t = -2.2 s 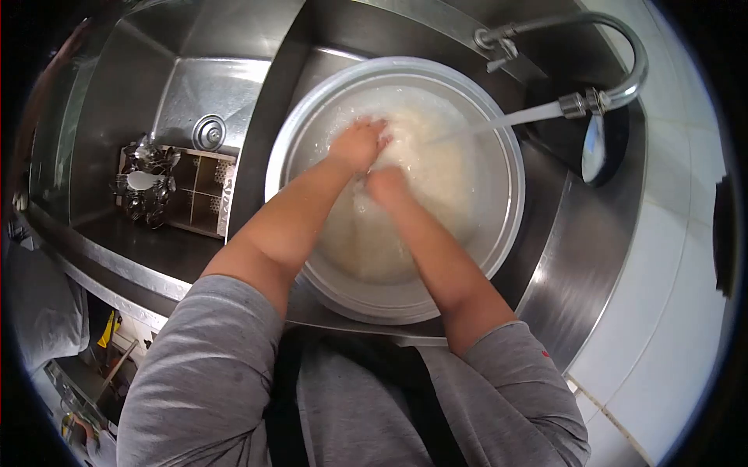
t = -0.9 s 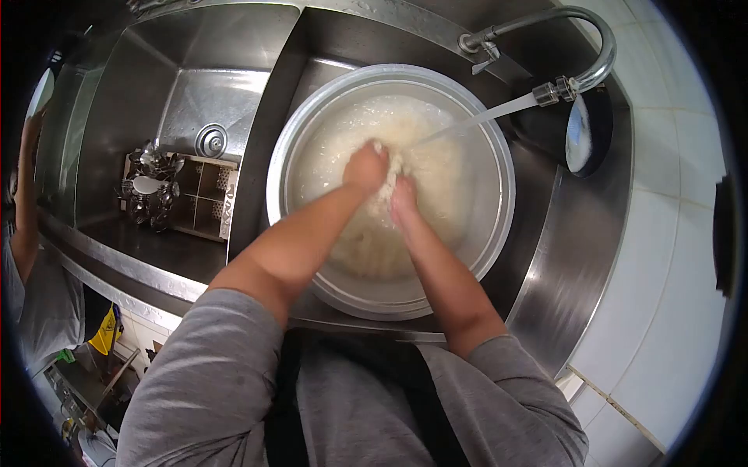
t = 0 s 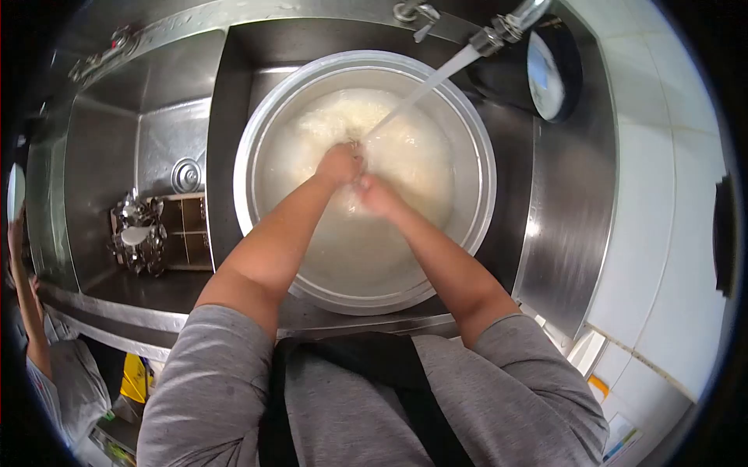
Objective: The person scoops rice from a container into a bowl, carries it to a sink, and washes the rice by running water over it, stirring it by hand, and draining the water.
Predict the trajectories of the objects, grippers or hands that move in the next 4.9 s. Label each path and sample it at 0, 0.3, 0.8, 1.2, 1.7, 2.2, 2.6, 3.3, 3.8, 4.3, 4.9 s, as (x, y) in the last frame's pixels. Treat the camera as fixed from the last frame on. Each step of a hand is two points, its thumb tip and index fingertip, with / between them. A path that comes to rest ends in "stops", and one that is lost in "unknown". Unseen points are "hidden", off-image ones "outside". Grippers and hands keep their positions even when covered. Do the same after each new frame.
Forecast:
left hand: (362, 155)/(359, 154) (382, 151)/(390, 133) (360, 123)/(352, 114) (318, 170)/(292, 163) (366, 218)/(363, 227) (365, 131)/(357, 122) (293, 190)/(293, 194) (363, 136)/(371, 140) (358, 102)/(365, 109) (377, 86)/(391, 94) (403, 106)/(405, 111)
right hand: (354, 187)/(355, 181) (339, 259)/(336, 244) (341, 168)/(343, 160) (408, 178)/(424, 161) (367, 264)/(370, 261) (347, 182)/(349, 171) (418, 189)/(421, 184) (383, 138)/(362, 145) (364, 83)/(356, 89) (399, 77)/(386, 89) (431, 32)/(436, 36)

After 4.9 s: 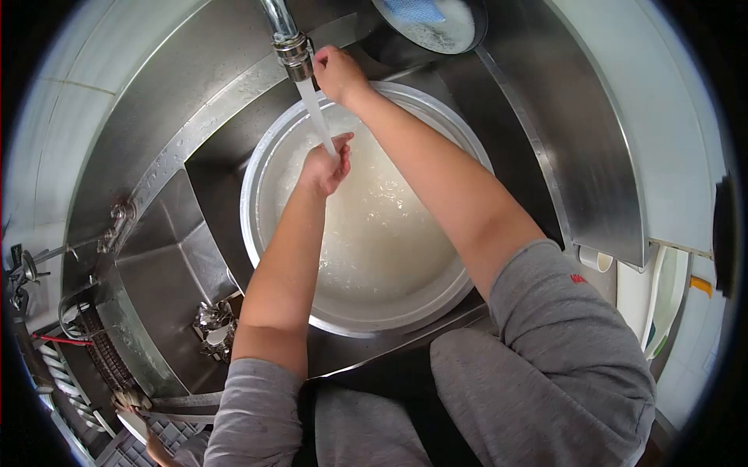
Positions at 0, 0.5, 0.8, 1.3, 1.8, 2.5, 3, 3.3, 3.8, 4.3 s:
large metal pot of rice: (368, 208) (368, 208) (369, 208) (356, 221) (335, 241) (336, 239) (341, 238) (337, 240) (337, 242) (338, 234)
chrome faucet lever: (313, 54) (300, 53) (292, 53) (292, 53) (292, 53) (292, 53) (292, 53) (297, 54) (312, 51) (312, 51)
left hand: (344, 134)/(351, 135) (284, 273)/(258, 254) (298, 296)/(291, 288) (287, 317)/(280, 306) (266, 344)/(258, 330) (273, 344)/(262, 327) (270, 340)/(258, 324) (270, 338)/(256, 321) (271, 338)/(259, 325) (284, 341)/(268, 323)
right hand: (310, 62)/(320, 59) (359, 84)/(372, 58) (476, 164)/(491, 144) (469, 172)/(481, 158) (455, 195)/(470, 185) (460, 172)/(466, 161) (370, 111)/(365, 108) (300, 53)/(292, 67) (327, 59)/(328, 74) (461, 151)/(455, 151)

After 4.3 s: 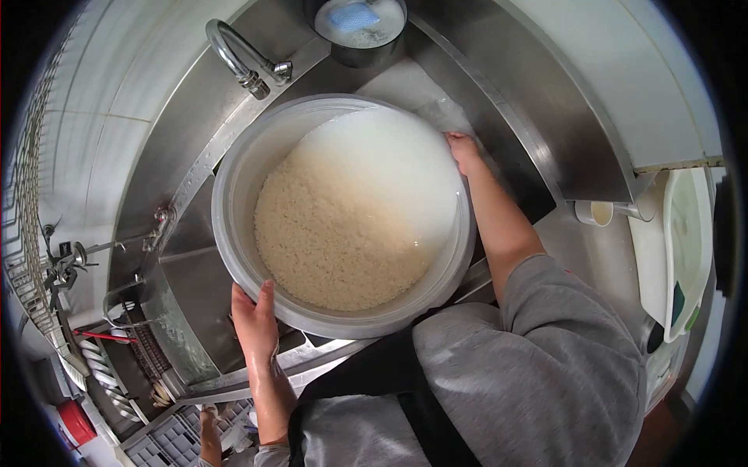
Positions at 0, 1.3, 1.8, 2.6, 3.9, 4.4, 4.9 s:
left hand: (266, 279)/(258, 267) (282, 263)/(271, 246) (291, 264)/(275, 244) (306, 275)/(287, 255) (317, 262)/(292, 238) (320, 257)/(294, 233) (323, 256)/(294, 231)

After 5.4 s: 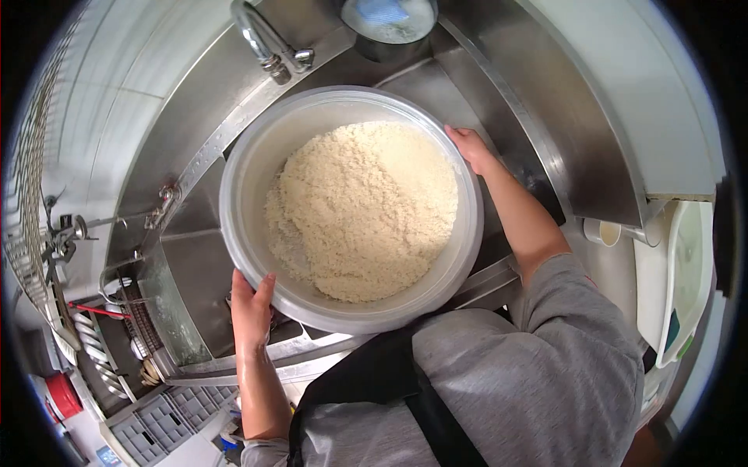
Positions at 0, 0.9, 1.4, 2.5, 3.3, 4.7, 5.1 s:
large metal pot of rice: (352, 209) (379, 188) stops
left hand: (268, 269)/(259, 257) (277, 261)/(255, 243) (290, 163)/(300, 157) (278, 229)/(258, 206) stops
right hand: (448, 121)/(443, 133) (326, 96)/(314, 73) (293, 91)/(302, 107) (321, 116)/(323, 128) (339, 125)/(342, 131) (377, 124)/(396, 136) (330, 124)/(329, 133)

